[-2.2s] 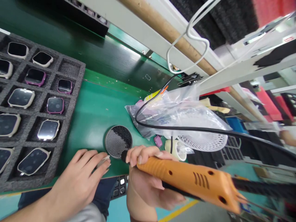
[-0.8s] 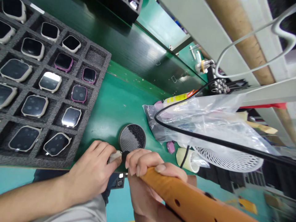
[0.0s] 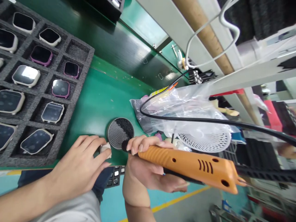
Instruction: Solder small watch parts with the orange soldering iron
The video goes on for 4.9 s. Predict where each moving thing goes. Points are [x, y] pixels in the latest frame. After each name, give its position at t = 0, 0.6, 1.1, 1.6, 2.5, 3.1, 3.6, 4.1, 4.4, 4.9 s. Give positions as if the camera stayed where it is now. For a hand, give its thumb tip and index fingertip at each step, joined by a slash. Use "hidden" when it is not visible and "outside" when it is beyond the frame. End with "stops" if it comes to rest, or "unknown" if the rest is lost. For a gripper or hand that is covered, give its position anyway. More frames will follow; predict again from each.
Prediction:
orange electric screwdriver: [185, 165] [198, 179] [180, 172] [174, 173] [189, 162] [181, 157] [181, 174] [169, 168] [157, 167] [191, 165]
left hand: [102, 160]/[109, 152] [102, 162]/[111, 156] [102, 162]/[112, 155] [102, 163]/[112, 154] [92, 162]/[109, 153] [100, 157]/[107, 152] [100, 158]/[109, 155] [100, 158]/[110, 153] [100, 158]/[109, 154] [91, 165]/[111, 150]
right hand: [190, 187]/[163, 146] [224, 207]/[168, 153] [212, 210]/[154, 151] [202, 213]/[152, 153] [203, 186]/[168, 146] [186, 177]/[159, 141] [225, 219]/[161, 148] [195, 195]/[148, 150] [153, 174]/[140, 151] [206, 191]/[163, 145]

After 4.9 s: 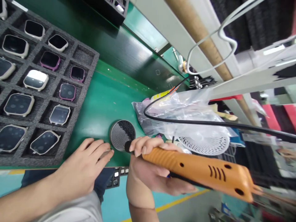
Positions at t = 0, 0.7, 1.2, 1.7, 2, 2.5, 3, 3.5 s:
orange electric screwdriver: [192, 168] [191, 172] [176, 172] [168, 173] [173, 174] [171, 175] [167, 176] [173, 166]
white smartwatch case: [108, 152] [107, 152] [106, 152] [107, 152] [106, 152] [107, 152] [106, 151] [104, 158]
left hand: [94, 167]/[113, 152] [107, 161]/[113, 154] [104, 162]/[114, 154] [105, 160]/[113, 154] [105, 161]/[111, 156] [104, 160]/[111, 155] [106, 161]/[110, 157] [103, 161]/[112, 152]
right hand: [205, 192]/[166, 149] [213, 194]/[165, 149] [204, 203]/[152, 153] [206, 220]/[147, 153] [199, 212]/[145, 153] [196, 205]/[144, 153] [182, 208]/[140, 156] [176, 184]/[152, 149]

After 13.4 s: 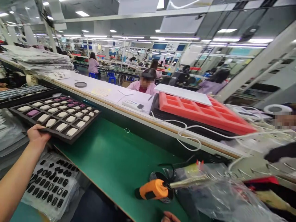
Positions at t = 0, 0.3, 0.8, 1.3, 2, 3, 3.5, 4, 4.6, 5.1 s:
orange electric screwdriver: [152, 190] [152, 190] [164, 213] [154, 199] [141, 181] outside outside outside outside [208, 205]
black foam tray of white and purple watch backs: [56, 116] [70, 125] [93, 145] [97, 147] [94, 138] stops
round black perforated screw dish: [162, 185] [162, 185] [162, 185] [162, 185] [164, 188] [159, 191] stops
left hand: [42, 114]/[48, 114] [48, 129]/[56, 128] [82, 149]/[86, 148] [83, 162]/[82, 164] [147, 194]/[142, 186] [147, 214]/[161, 209] [156, 206]/[156, 209] unknown

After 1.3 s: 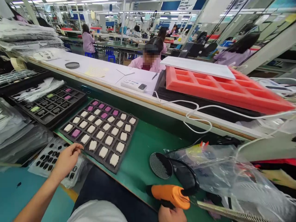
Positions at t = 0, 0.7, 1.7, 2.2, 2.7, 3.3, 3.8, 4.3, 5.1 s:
orange electric screwdriver: [154, 176] [141, 162] [184, 202] [203, 217] outside [209, 220] [215, 191] [217, 188] [174, 165]
black foam tray of white and purple watch backs: [100, 131] [96, 123] stops
thin metal screwdriver bit: hidden hidden hidden hidden hidden hidden [171, 209] [176, 216] hidden
left hand: [82, 148]/[82, 150] [147, 174]/[143, 166] [146, 189]/[160, 185] [156, 181]/[156, 184] unknown

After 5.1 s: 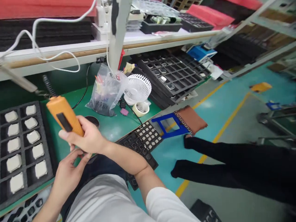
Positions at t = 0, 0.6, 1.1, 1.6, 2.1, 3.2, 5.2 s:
orange electric screwdriver: [66, 120] [67, 144] [58, 134] [57, 126] [64, 121] [53, 116] [83, 133]
left hand: [89, 155]/[87, 154] [105, 169]/[118, 154] [90, 141]/[103, 129] [94, 133]/[101, 128] [107, 136]/[102, 132] [91, 132]/[90, 130] [112, 125]/[112, 129]
right hand: [59, 135]/[68, 126] [87, 151]/[81, 143] [102, 151]/[99, 136] [116, 136]/[113, 131] [113, 135]/[110, 134] [118, 137]/[116, 137] unknown

